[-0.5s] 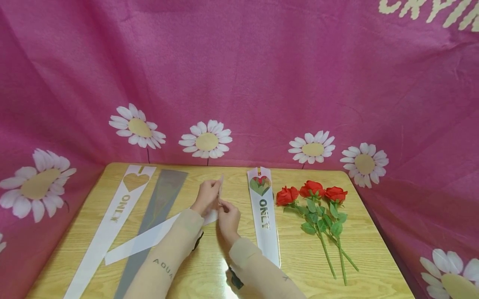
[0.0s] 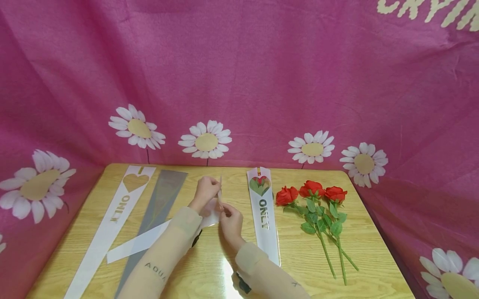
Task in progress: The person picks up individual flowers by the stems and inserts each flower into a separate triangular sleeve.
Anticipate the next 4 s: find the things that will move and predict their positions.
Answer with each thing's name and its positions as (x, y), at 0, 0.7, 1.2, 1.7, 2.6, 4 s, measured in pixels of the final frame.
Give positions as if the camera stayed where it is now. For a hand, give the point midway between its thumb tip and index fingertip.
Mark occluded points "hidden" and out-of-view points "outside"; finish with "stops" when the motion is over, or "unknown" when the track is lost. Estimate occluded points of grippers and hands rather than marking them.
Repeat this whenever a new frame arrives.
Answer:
white triangular flower sleeve with heart and ONLY print: (159, 235) (163, 234) (165, 235) (167, 235) (169, 234) (177, 230)
left hand: (225, 184) (232, 192) (236, 196) (234, 202) (226, 205) (233, 205)
right hand: (225, 205) (231, 194) (234, 197) (241, 201) (245, 203) (294, 177)

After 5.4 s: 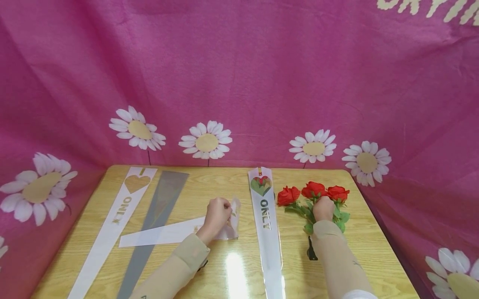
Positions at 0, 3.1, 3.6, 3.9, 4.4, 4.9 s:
red rose with green stem: (315, 209) hidden hidden (286, 179) (281, 178) (273, 179)
left hand: (234, 206) (236, 206) (238, 208) (239, 208) (242, 208) (244, 208)

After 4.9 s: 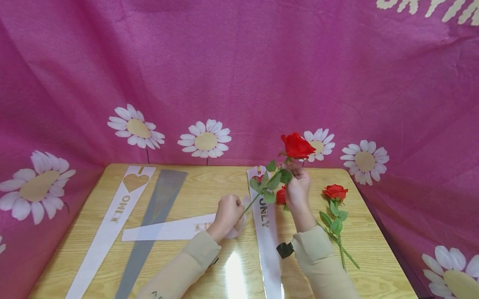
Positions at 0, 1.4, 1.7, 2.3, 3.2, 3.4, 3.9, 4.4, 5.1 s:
white triangular flower sleeve with heart and ONLY print: (184, 228) (189, 226) (190, 225) (192, 225) (194, 224) (193, 224) (193, 224) (190, 220) (190, 216)
red rose with green stem: (272, 178) (261, 186) (259, 189) (257, 191) (256, 192) (255, 192) (252, 191) (250, 192) (248, 195)
left hand: (243, 207) (248, 198) (249, 197) (249, 192) (248, 190) (248, 189) stops
right hand: (286, 164) (273, 174) (272, 176) (269, 180) (265, 180) (264, 181) (259, 183) (255, 186) (254, 191)

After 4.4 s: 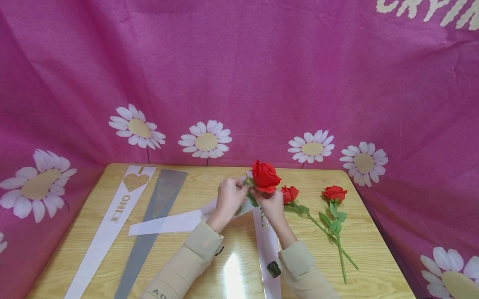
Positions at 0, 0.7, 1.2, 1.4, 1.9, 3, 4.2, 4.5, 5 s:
white triangular flower sleeve with heart and ONLY print: (191, 220) (190, 215) (191, 213) (191, 211) (200, 210) (223, 205) stops
red rose with green stem: (250, 193) (248, 196) (247, 196) (247, 196) (249, 195) (249, 181) (246, 178) stops
left hand: (248, 186) (248, 187) (248, 187) (249, 187) (251, 182) (242, 169) (244, 166) stops
right hand: (256, 186) (254, 192) (256, 188) (256, 188) (263, 187) (269, 171) (265, 158) (253, 166) (253, 169)

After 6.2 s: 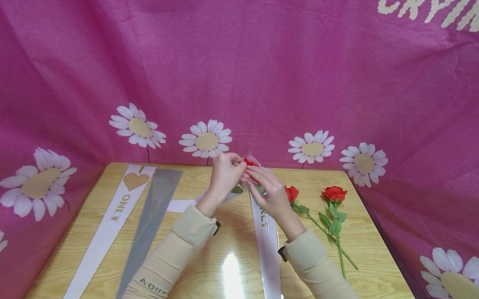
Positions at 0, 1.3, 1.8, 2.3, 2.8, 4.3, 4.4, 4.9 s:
white triangular flower sleeve with heart and ONLY print: (196, 202) (199, 199) (199, 200) (201, 202) (202, 201) (225, 218) (226, 219) (233, 224)
red rose with green stem: (237, 188) (237, 191) (239, 193) (227, 197) (230, 198) (231, 200) (231, 201) (234, 205)
left hand: (248, 162) (251, 165) (254, 168) (260, 174) (261, 176) (230, 180) (229, 181) (227, 187)
right hand: (250, 176) (259, 180) (255, 194) (245, 201) (248, 200) (256, 177) (254, 175) (248, 179)

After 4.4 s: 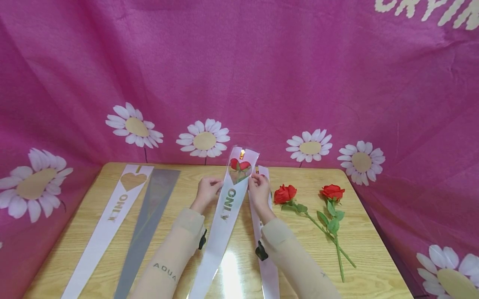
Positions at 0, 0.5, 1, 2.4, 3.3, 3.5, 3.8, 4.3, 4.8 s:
white triangular flower sleeve with heart and ONLY print: (224, 218) (231, 223) (235, 229) stops
red rose with green stem: (229, 200) (232, 204) (235, 210) stops
left hand: (227, 180) (226, 186) (228, 193) (219, 193) (163, 198) (154, 200) (152, 204) (154, 204) (158, 202)
right hand: (252, 174) (246, 178) (243, 185) (241, 188) (194, 206) (188, 209) (180, 213) (171, 215) (172, 214)

